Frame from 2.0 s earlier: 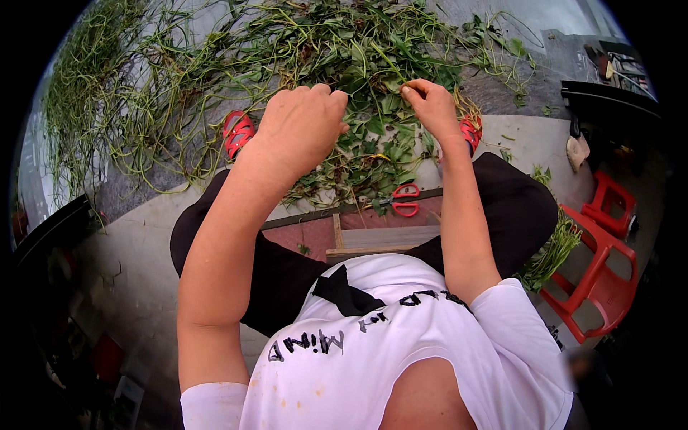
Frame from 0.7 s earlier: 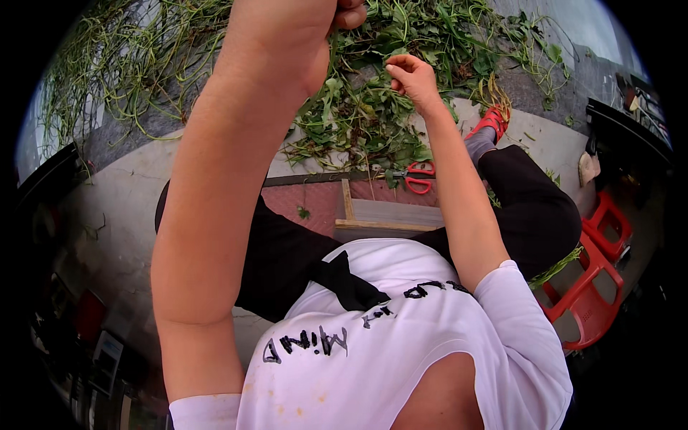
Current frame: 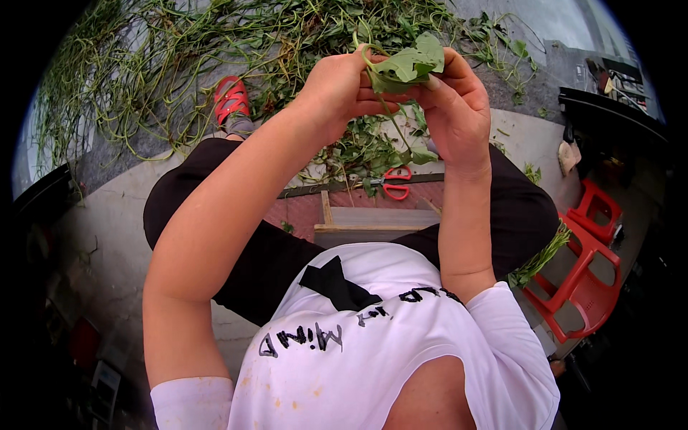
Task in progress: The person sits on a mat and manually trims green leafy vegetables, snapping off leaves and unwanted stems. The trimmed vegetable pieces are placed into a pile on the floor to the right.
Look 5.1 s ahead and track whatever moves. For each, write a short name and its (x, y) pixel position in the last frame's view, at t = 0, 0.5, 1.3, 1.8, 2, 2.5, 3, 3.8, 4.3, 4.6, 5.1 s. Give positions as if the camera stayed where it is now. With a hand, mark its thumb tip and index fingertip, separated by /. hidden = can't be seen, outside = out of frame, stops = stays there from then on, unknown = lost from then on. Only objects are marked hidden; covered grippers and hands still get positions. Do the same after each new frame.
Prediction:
bunch of green leafy stems: (400, 67) (361, 89) (314, 50) (345, 74) (315, 94) (324, 88) (332, 83) (310, 71) (297, 64) (308, 58) (315, 47)
left hand: (368, 45)/(390, 62) outside outside (341, 6)/(350, 26) (325, 2)/(323, 21) outside (342, 2)/(347, 24) outside/(291, 13) outside outside outside
right hand: (433, 75)/(422, 54) (406, 74)/(389, 56) (367, 111)/(368, 106) (369, 27)/(361, 15) (371, 49)/(366, 40) (362, 102)/(361, 98) (356, 8)/outside (356, 63)/(353, 57) (352, 40)/(343, 31) (382, 158)/(384, 162) (341, 61)/(342, 56)

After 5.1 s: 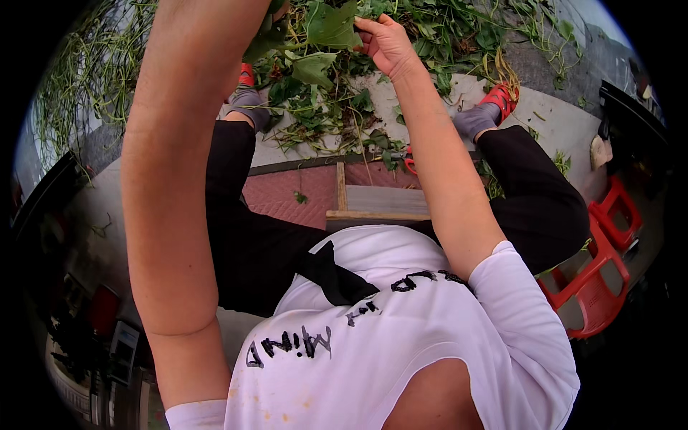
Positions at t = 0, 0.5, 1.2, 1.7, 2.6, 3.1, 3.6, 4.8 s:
bunch of green leafy stems: (306, 38) (294, 40) (322, 42) (344, 35) (234, 9) (268, 17) (313, 72) (285, 65)
left hand: outside outside outside outside/(382, 2) unknown
right hand: (358, 24)/(359, 17) (423, 55)/(423, 59) (437, 10)/(420, 4) (486, 11)/outside (434, 101)/(440, 100) (405, 89)/(406, 93) (336, 44)/(340, 41) (385, 126)/(388, 123)

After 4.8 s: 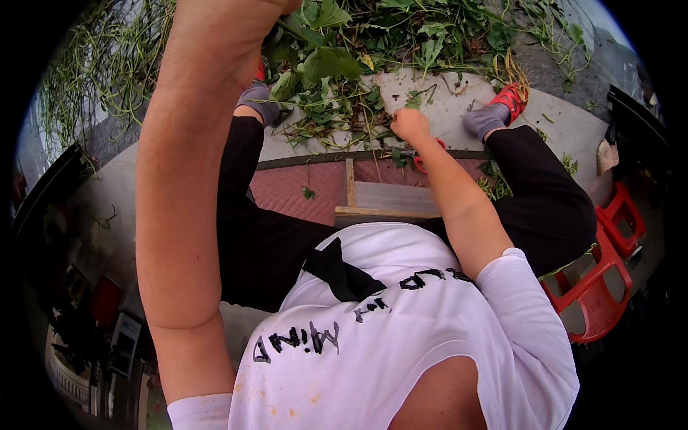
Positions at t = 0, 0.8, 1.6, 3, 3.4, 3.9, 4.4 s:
bunch of green leafy stems: (306, 54) (302, 43) (174, 66) (225, 77) (233, 66) (320, 70) (314, 24)
right hand: (395, 123)/(399, 120) (341, 56)/(354, 51) (335, 92)/(330, 86) (329, 90)/(320, 84) (362, 35)/(365, 34) outside (453, 54)/(455, 56)

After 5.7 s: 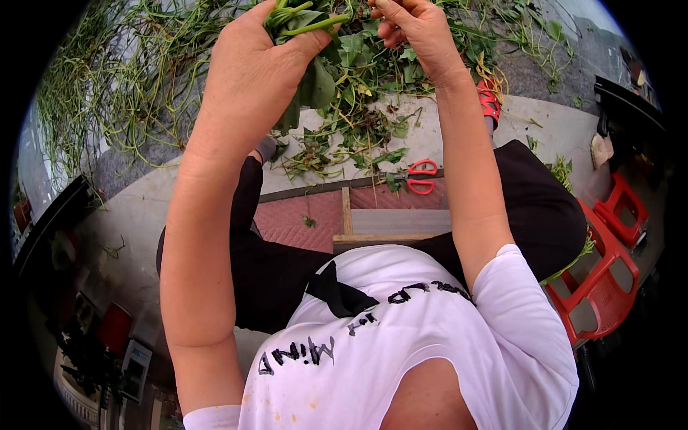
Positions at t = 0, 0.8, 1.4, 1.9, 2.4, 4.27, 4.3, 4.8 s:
bunch of green leafy stems: (306, 59) (298, 44) (332, 45) (292, 51) (303, 57) (331, 75) (338, 69) (415, 125)
left hand: (340, 22)/(326, 24) outside (360, 24)/(358, 14) (307, 4)/(299, 24) outside/(316, 14) outside/(371, 27) (381, 7)/(372, 35) (412, 65)/(441, 76)
right hand: (386, 5)/(381, 8) (422, 74)/(427, 76) (410, 67)/(413, 56) (408, 55)/(420, 44) (400, 44)/(398, 35) (470, 50)/(490, 34) (485, 53)/(503, 37) (490, 172)/(511, 140)

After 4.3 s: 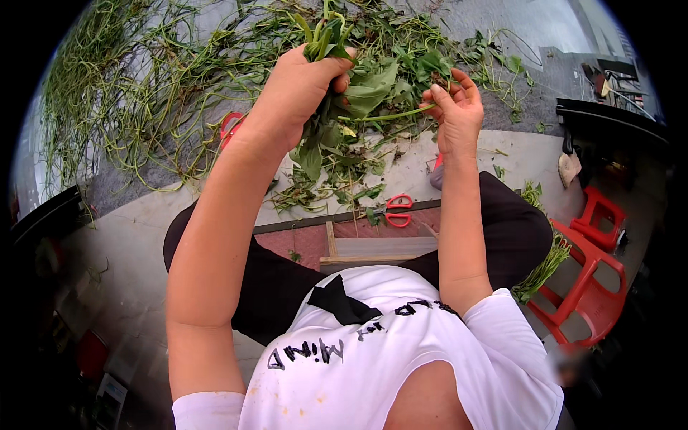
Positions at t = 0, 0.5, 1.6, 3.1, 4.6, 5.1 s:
bunch of green leafy stems: (333, 95) (384, 139) (322, 236) (382, 265) (359, 247) (380, 260)
left hand: (360, 56)/(354, 74) (380, 95)/(400, 102) (237, 186)/(280, 201) (375, 205)/(375, 221) (352, 223)/(352, 221) (385, 227)/(383, 228)
right hand: (435, 86)/(450, 72) (440, 162)/(454, 139) (443, 190)/(449, 177) (408, 265)/(414, 259) (431, 194)/(401, 193) (396, 205)/(374, 194)

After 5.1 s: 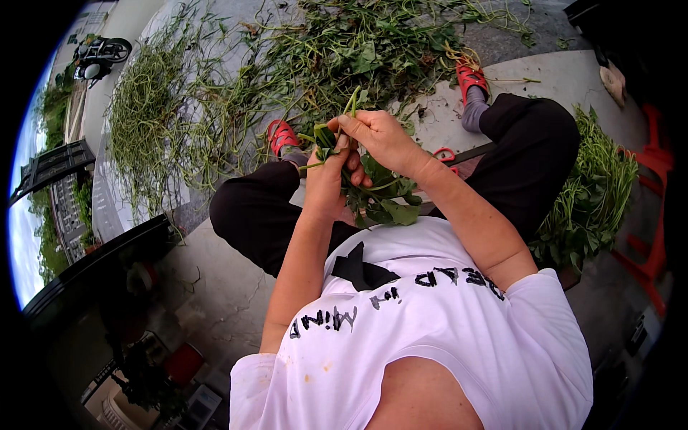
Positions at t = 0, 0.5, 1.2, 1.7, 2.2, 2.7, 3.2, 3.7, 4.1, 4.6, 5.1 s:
bunch of green leafy stems: (360, 172) (345, 169) (342, 169) (345, 173) (347, 168) (378, 148) (559, 128) (608, 235) (593, 217) hidden hidden
left hand: (346, 137)/(352, 142) (348, 146)/(346, 151) (354, 149)/(351, 151) (353, 154)/(354, 155) (348, 152)/(343, 147) (375, 161)/(368, 137) (379, 104)/(392, 97) (343, 104)/(349, 100) (308, 112)/(311, 108) (235, 112)/(240, 105) (295, 76)/(298, 70)
right hand: (345, 116)/(339, 119) (349, 138)/(346, 128) (353, 134)/(354, 127) (416, 71)/(421, 70) (330, 153)/(337, 141) (340, 130)/(343, 133) (573, 76)/(558, 74) (606, 201)/(613, 201) (565, 210)/(574, 200) (588, 122)/(588, 110) (381, 21)/(379, 13)

